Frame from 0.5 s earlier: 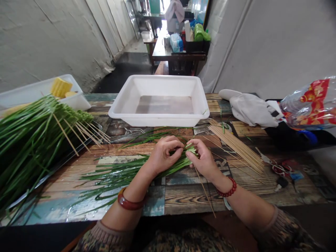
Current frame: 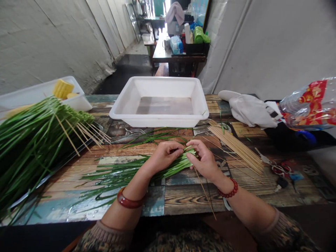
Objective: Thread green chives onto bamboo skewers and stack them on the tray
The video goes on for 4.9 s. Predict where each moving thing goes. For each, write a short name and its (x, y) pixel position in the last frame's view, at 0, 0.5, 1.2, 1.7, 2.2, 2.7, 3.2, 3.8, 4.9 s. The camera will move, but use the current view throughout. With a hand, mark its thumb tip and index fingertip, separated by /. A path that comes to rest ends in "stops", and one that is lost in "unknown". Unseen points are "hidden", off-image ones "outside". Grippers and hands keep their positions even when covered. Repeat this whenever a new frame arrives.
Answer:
bamboo skewer: (204, 190) (206, 194) (206, 194) (206, 196) (205, 196) (207, 196) (209, 191) (205, 185) (207, 188)
single green chive: hidden hidden (149, 136) (162, 134) (141, 128) (154, 132) (181, 144) (180, 147) (181, 147)
left hand: (184, 151)/(187, 154) (179, 146)/(182, 146) (179, 139)/(181, 141) (165, 134)/(163, 135) (141, 126)/(140, 127) (154, 130)/(152, 131) (185, 142)/(185, 144) (182, 143)/(183, 145) (183, 144)/(184, 146)
right hand: (187, 154)/(187, 146) (186, 154)/(187, 151) (186, 157)/(186, 152) (186, 158)/(182, 149) (186, 157)/(181, 150) (186, 159)/(181, 150) (188, 155)/(183, 147) stops

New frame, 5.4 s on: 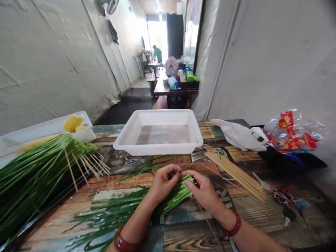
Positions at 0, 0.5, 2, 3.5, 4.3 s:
bunch of green chives: (143, 204) (145, 205) (145, 205) (150, 204) (151, 205)
bamboo skewer: (209, 224) (210, 225) (211, 231) stops
single green chive: hidden hidden (159, 166) (173, 148) (147, 155)
left hand: (181, 174)/(182, 175) (181, 176)/(184, 179) (179, 178)/(185, 179) (172, 165)/(169, 166) (163, 161)/(160, 161)
right hand: (185, 182)/(181, 176) (187, 182)/(187, 164) (187, 183)/(186, 174) (187, 185)/(184, 177) (187, 186)/(185, 178)

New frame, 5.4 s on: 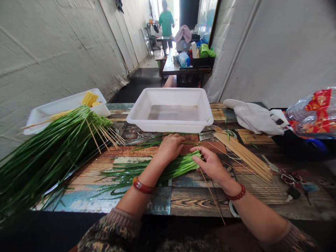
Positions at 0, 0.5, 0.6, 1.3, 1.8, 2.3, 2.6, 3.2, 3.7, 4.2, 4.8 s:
single green chive: (184, 142) (186, 140) (187, 142) (189, 150) (189, 148) (190, 148) (190, 149) hidden hidden hidden hidden
single green chive: hidden hidden hidden hidden hidden hidden hidden (159, 142) (169, 138) (169, 142) (184, 145)
left hand: (183, 145)/(186, 142) (182, 143)/(183, 144) (184, 144)/(185, 144) (187, 147)/(190, 149) (188, 147)/(191, 150) (188, 147)/(191, 150) (189, 147)/(191, 151) (190, 153)/(193, 156) (166, 140)/(169, 138) (170, 141)/(172, 142) (184, 147)/(185, 147)

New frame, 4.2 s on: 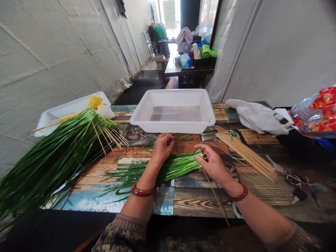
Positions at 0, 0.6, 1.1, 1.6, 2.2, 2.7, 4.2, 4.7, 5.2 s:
single green chive: (171, 143) (186, 146) (189, 147) (190, 147) (190, 148) (191, 148) (189, 143) (189, 148) (190, 148)
left hand: (172, 141)/(174, 142) (186, 147)/(187, 148) (188, 147)/(190, 148) (189, 147)/(191, 148) (189, 148)/(192, 150) (190, 149)/(192, 151) (185, 147)/(189, 145) (188, 148)/(191, 149) (189, 148)/(192, 149)

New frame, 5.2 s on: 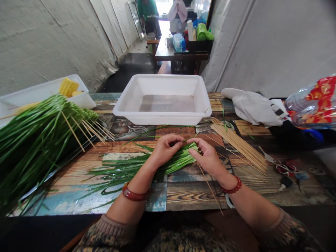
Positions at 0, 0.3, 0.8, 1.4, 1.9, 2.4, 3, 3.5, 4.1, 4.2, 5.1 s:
single green chive: hidden hidden hidden hidden (170, 127) (169, 131) (172, 124) (170, 130) (166, 123) (163, 125) (149, 143)
left hand: (183, 143)/(185, 143) (183, 143)/(186, 143) (182, 143)/(185, 144) (183, 146)/(187, 148) (154, 131)/(156, 126) (157, 133)/(159, 136) (171, 128)/(169, 129) (166, 132)/(167, 132) (156, 129)/(158, 129) (156, 127)/(157, 126) (143, 142)/(144, 148)
right hand: (190, 151)/(187, 144) (190, 150)/(187, 144) (190, 150)/(190, 136) (190, 150)/(189, 143) (189, 151)/(189, 143) stops

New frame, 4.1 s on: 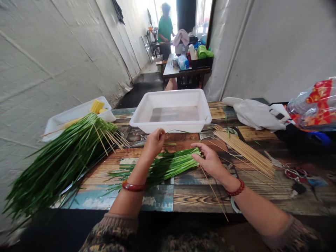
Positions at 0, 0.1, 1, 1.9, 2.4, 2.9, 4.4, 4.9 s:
bamboo skewer: (214, 191) (214, 191) (214, 192) (214, 191) (213, 190) (213, 188) (210, 183) (211, 183)
single green chive: (172, 131) (169, 133) (158, 147) (179, 146) (180, 144) (187, 143) (188, 146) (188, 146)
left hand: (164, 136)/(166, 136) (164, 134)/(165, 133) (153, 147)/(154, 151) (175, 144)/(176, 145) (177, 146)/(178, 147) (187, 145)/(185, 146) (189, 146)/(188, 148) (189, 146)/(188, 148)

